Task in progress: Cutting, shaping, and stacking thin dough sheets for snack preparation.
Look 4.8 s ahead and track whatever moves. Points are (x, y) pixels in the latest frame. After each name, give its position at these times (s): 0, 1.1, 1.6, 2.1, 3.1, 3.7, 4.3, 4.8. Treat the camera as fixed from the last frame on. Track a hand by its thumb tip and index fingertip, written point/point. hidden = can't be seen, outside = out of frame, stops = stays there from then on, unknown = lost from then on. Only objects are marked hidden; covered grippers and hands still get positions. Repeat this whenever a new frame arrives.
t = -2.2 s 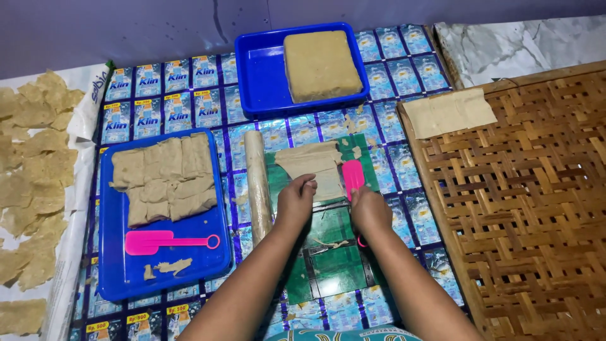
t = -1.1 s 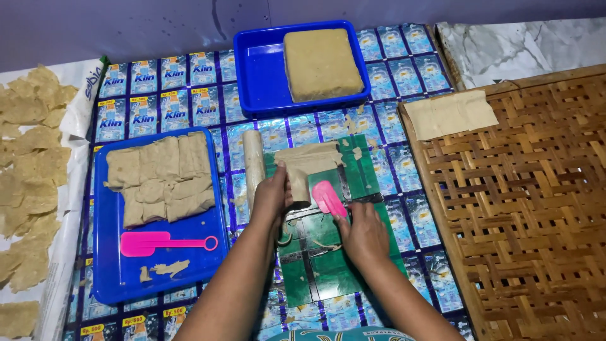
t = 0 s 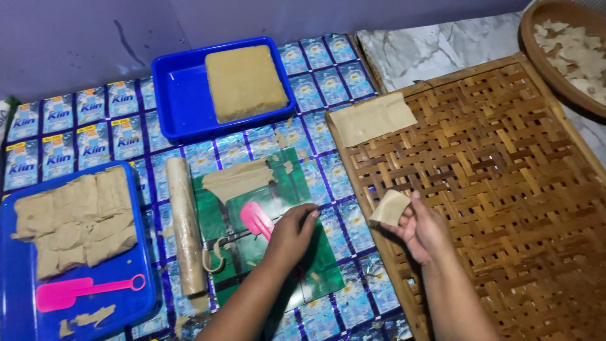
pink plastic spatula: (264, 227) (264, 227) (264, 227) (264, 227) (292, 213) (268, 154) (260, 161) (268, 172)
thin dough square: (390, 208) (424, 94) (422, 98) (418, 108) stops
left hand: (313, 215)/(317, 209) (311, 249)/(304, 229) (311, 249)/(304, 227) (308, 248)/(301, 228) (208, 258)/(189, 243) (220, 183)/(222, 165) (218, 181)/(218, 159) (222, 188)/(227, 179)
right hand: (421, 196)/(402, 199) (450, 99)/(438, 97) (446, 99)/(434, 102) (450, 121)/(446, 116) (305, 232)/(307, 218) (274, 170)/(282, 161) (271, 175)/(274, 168) (282, 184)/(282, 177)

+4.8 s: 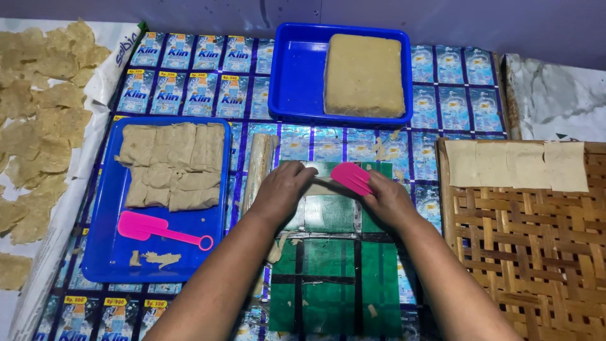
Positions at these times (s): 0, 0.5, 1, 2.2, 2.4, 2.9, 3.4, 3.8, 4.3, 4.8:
pink plastic spatula: (360, 183) (356, 207) (320, 282) stops
plastic-wrapped rolling pin: (258, 180) (258, 180) (260, 188) (326, 193) (324, 194) (324, 193) (321, 197) (321, 192) (319, 205) (315, 227)
ragged dough sheet: (323, 186) (321, 193) (315, 200) stops
left hand: (307, 182)/(314, 175) (297, 208)/(311, 196) (262, 218)/(241, 188) (292, 170)/(285, 175) (295, 155)/(287, 158) (286, 162)/(289, 143) (288, 178)/(287, 158) (287, 166)/(285, 143) (283, 192)/(280, 165) (287, 229)/(286, 205)
right hand: (365, 196)/(368, 190) (361, 214)/(358, 204) (328, 313)/(321, 261) (354, 178)/(363, 181) (353, 155)/(360, 141) (346, 160)/(350, 135) (345, 181)/(346, 155) (345, 167)/(345, 141) (342, 186)/(343, 164) (341, 211)/(353, 186)

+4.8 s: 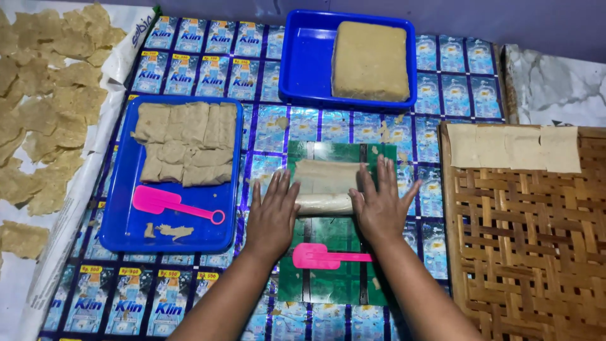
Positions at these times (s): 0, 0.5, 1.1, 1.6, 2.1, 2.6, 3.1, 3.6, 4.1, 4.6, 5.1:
pink plastic spatula: (332, 257) (332, 257) (332, 257) (332, 257) (332, 257) (332, 257) (332, 257) (332, 257) (317, 258) (392, 189) (385, 161)
plastic-wrapped rolling pin: (325, 205) (331, 182) (332, 157) (324, 178) (326, 195) (330, 189) (329, 160) (331, 181) (290, 159) (269, 159) (272, 157)
left hand: (299, 205)/(298, 182) (298, 161)/(294, 141) (298, 117)/(290, 97) (293, 163)/(287, 141) (297, 189)/(289, 166) (301, 174)/(294, 152) (301, 118)/(292, 99) (312, 178)/(303, 151) (279, 198)/(258, 182) (271, 204)/(258, 184) (273, 202)/(260, 181)
right hand: (350, 189)/(362, 166) (364, 152)/(373, 128) (364, 109)/(380, 88) (353, 158)/(356, 136) (355, 183)/(366, 160) (350, 187)/(366, 161) (352, 130)/(362, 108) (350, 186)/(366, 156) (321, 269)/(320, 252) (391, 197)/(393, 178) (392, 162)/(393, 164)

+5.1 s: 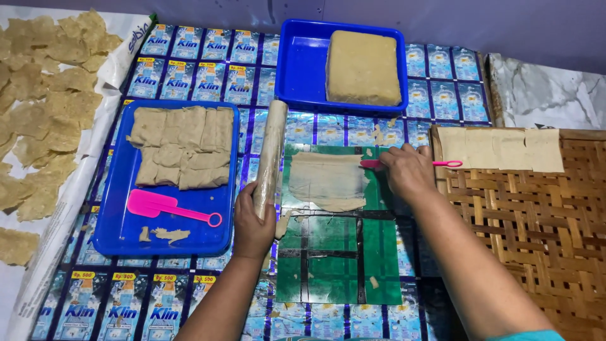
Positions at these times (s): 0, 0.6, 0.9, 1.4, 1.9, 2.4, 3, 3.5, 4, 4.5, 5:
pink plastic spatula: (377, 165) (354, 163) (341, 163) (316, 162) (375, 202) (359, 213) (359, 189) (360, 164) (316, 208) (317, 197) (319, 169)
right hand: (384, 165)/(385, 167) (357, 162)/(361, 165) (344, 161)/(348, 166) (319, 162)/(323, 165) (372, 212)/(382, 216) (356, 224)/(363, 226) (356, 199)/(364, 199) (357, 172)/(363, 174) (314, 221)/(321, 220) (311, 210)/(319, 208) (313, 177)/(321, 178)

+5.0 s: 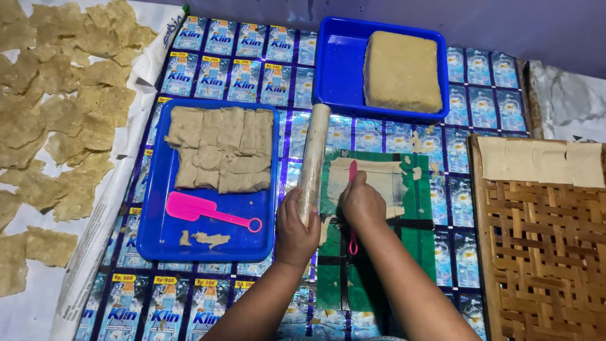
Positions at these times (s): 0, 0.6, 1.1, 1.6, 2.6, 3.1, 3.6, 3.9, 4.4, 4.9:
pink plastic spatula: (352, 174) (421, 201) (411, 199) (380, 199) (415, 213) (422, 175) (404, 227) (357, 229) (381, 224) (367, 221)
plastic-wrapped rolling pin: (312, 163) (318, 168) (321, 167) (318, 166) (318, 170) (320, 172) (319, 172) (319, 176) (321, 180) (328, 174)
folded dough trimming: hidden hidden hidden hidden hidden hidden (369, 212) (367, 212) (359, 210) (352, 209)
left hand: (313, 210)/(303, 191) (316, 212)/(305, 192) (315, 211)/(304, 192) (315, 211)/(304, 191) (315, 213)/(303, 194) (315, 214)/(304, 194) (315, 214)/(305, 195) (315, 216)/(304, 196) (318, 217)/(306, 198) (328, 221)/(333, 204)
right hand: (351, 184)/(358, 185) (436, 213)/(432, 208) (424, 206)/(423, 205) (390, 203)/(391, 204) (419, 218)/(413, 210) (429, 184)/(435, 181) (401, 236)/(402, 243) (369, 251)/(369, 248) (382, 242)/(384, 238) (368, 241)/(369, 234)

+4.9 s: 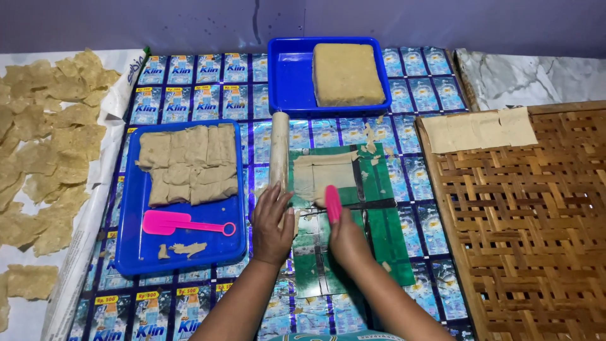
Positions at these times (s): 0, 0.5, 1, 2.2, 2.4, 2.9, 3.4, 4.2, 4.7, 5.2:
pink plastic spatula: (333, 207) (368, 181) (363, 176) (358, 183) (349, 182) (328, 183) (347, 177) (359, 181) stops
thin dough square: (333, 175) (333, 175) (339, 173) (336, 174) (335, 173) (320, 176) (309, 171) (354, 197) (502, 209) (565, 116)
left hand: (291, 208)/(293, 192) (289, 194)/(286, 178) (326, 168)/(330, 166) (311, 154)/(330, 168) (314, 154)/(331, 168) (321, 171)/(315, 170) (305, 164)/(303, 161) (339, 181)/(339, 175) (386, 220)/(377, 193) (384, 225)/(371, 196)
right hand: (336, 225)/(338, 220) (366, 192)/(370, 196) (359, 188)/(362, 193) (353, 195)/(353, 205) (349, 196)/(351, 200) (330, 202)/(333, 205) (346, 196)/(361, 193) (380, 195)/(371, 190) (534, 207)/(520, 199) (596, 114)/(584, 114)

